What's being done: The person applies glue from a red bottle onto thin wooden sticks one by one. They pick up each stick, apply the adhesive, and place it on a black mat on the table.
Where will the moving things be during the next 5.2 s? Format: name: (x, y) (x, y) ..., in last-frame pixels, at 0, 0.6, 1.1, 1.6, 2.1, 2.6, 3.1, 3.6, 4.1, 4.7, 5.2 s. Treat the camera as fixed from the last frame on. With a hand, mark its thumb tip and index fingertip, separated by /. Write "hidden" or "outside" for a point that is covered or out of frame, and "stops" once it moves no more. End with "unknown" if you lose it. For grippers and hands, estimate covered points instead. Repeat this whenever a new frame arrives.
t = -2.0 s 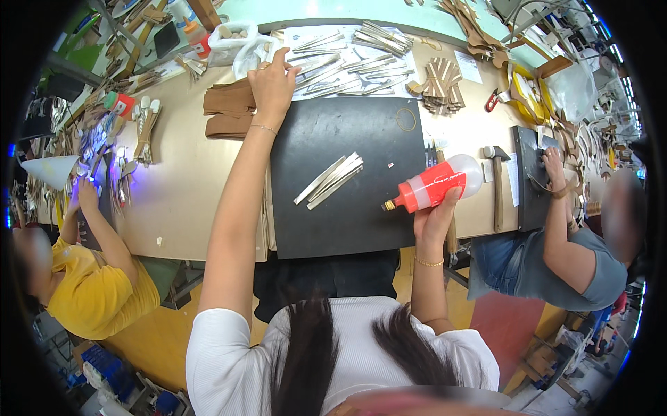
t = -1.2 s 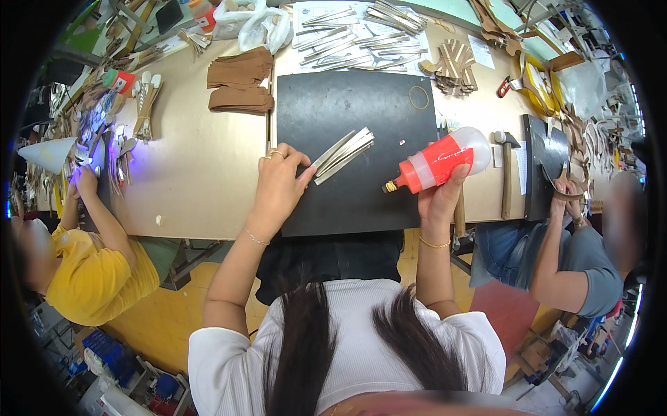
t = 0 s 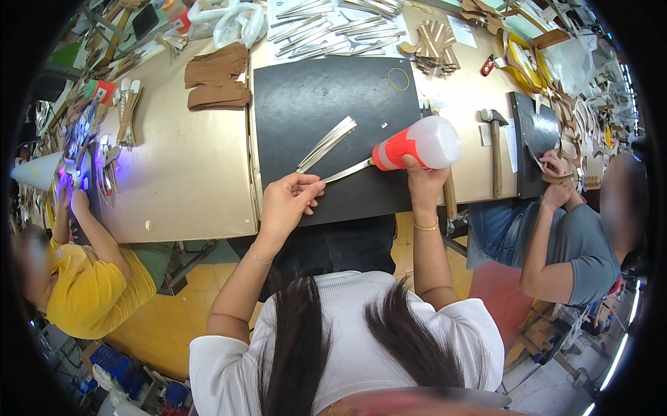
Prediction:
red glue bottle: (415, 147) (371, 150) (407, 137) (445, 148) (443, 140) (447, 148) (449, 150) (429, 152) (423, 150) (381, 154) (411, 139)
thin pale stick: (345, 173) (323, 184) (337, 161) (345, 12) hidden hidden hidden hidden hidden hidden hidden
thin pale stick: (329, 146) (329, 146) (329, 146) (329, 146) (329, 146) (312, 123) (337, 151) (352, 171) (352, 173) (329, 185) (344, 158)
thin pale stick: (324, 141) (324, 141) (324, 141) (324, 141) (324, 141) (311, 118) (303, 123) stops
left hand: (320, 184)/(319, 181) (323, 191)/(318, 181) (321, 168)/(318, 156) (340, 19)/(330, 14) (318, 152)/(307, 140) (290, 130)/(286, 133) (312, 150)/(308, 155) (325, 183)/(322, 181) (323, 183)/(320, 181) (324, 192)/(321, 182) (322, 170)/(319, 160)
right hand: (400, 152)/(415, 139) (367, 159)/(368, 143) (429, 146)/(412, 119) (469, 158)/(447, 132) (471, 151)/(448, 124) (474, 162)/(452, 131) (470, 163)/(453, 133) (415, 160)/(434, 141) (408, 155)/(425, 139) (376, 165)/(382, 145) (430, 149)/(415, 127)

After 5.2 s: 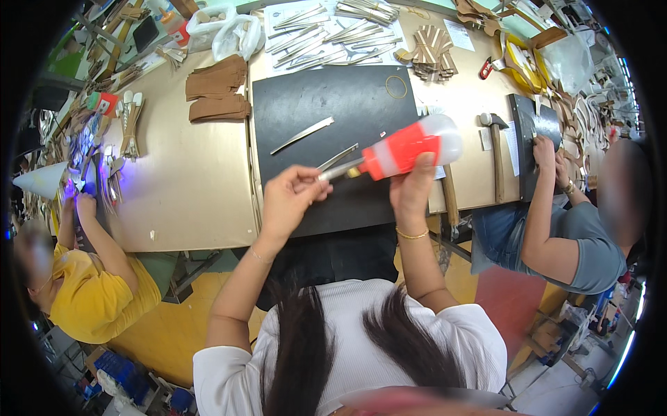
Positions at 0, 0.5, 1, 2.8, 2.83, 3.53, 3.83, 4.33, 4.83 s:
red glue bottle: (410, 148) (451, 157) (444, 149) (396, 187) (394, 187) (389, 163) (431, 161) (438, 159) (429, 143)
thin pale stick: (343, 168) (332, 56) hidden hidden hidden hidden hidden hidden hidden
thin pale stick: (302, 134) (302, 134) (326, 142) (331, 207) (331, 208) (324, 195) (298, 70) hidden hidden
left hand: (322, 180)/(319, 171) (336, 77)/(315, 58) (303, 163)/(301, 159) (316, 215)/(315, 207) (316, 215)/(315, 207) (314, 200)/(310, 191) (297, 81)/(287, 77) (309, 128)/(290, 109) (309, 188)/(306, 188)
right hand: (428, 157)/(414, 135) (475, 169)/(456, 141) (468, 162)/(449, 132) (382, 200)/(407, 171) (379, 201)/(404, 171) (407, 176)/(396, 144) (454, 174)/(436, 141) (459, 171)/(442, 142) (440, 153)/(439, 128)

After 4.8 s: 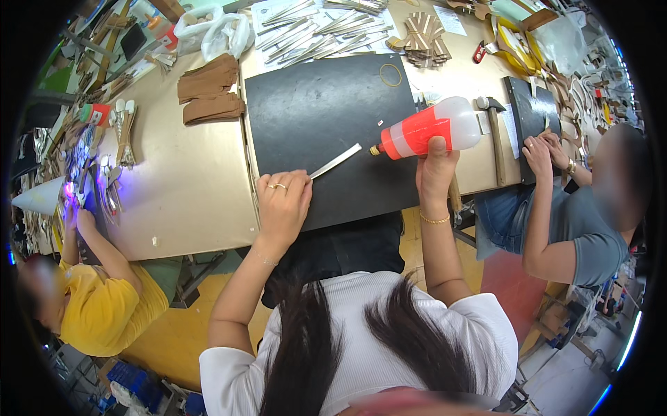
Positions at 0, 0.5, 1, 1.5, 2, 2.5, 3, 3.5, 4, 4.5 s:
red glue bottle: (427, 129) (402, 123) (387, 120) (362, 135) (337, 150) (449, 120) (453, 94) outside (466, 17) (468, 22)
thin pale stick: (335, 162) (324, 166) (321, 167) (312, 180) (300, 194) (313, 58) hidden hidden hidden hidden
left hand: (309, 182)/(306, 182) (302, 190)/(299, 185) (301, 190)/(294, 181) (305, 195)/(294, 182) (305, 198)/(290, 172) (296, 76)/(285, 53) (294, 92)/(267, 62) (310, 134)/(288, 110) stops
right hand: (440, 139)/(437, 114) (403, 132)/(408, 112) (376, 130)/(383, 117) (352, 147)/(356, 134) (337, 158)/(334, 145) (477, 127)/(449, 105) (481, 94)/(446, 78) outside (479, 31)/(455, 11) (412, 84)/(421, 82)

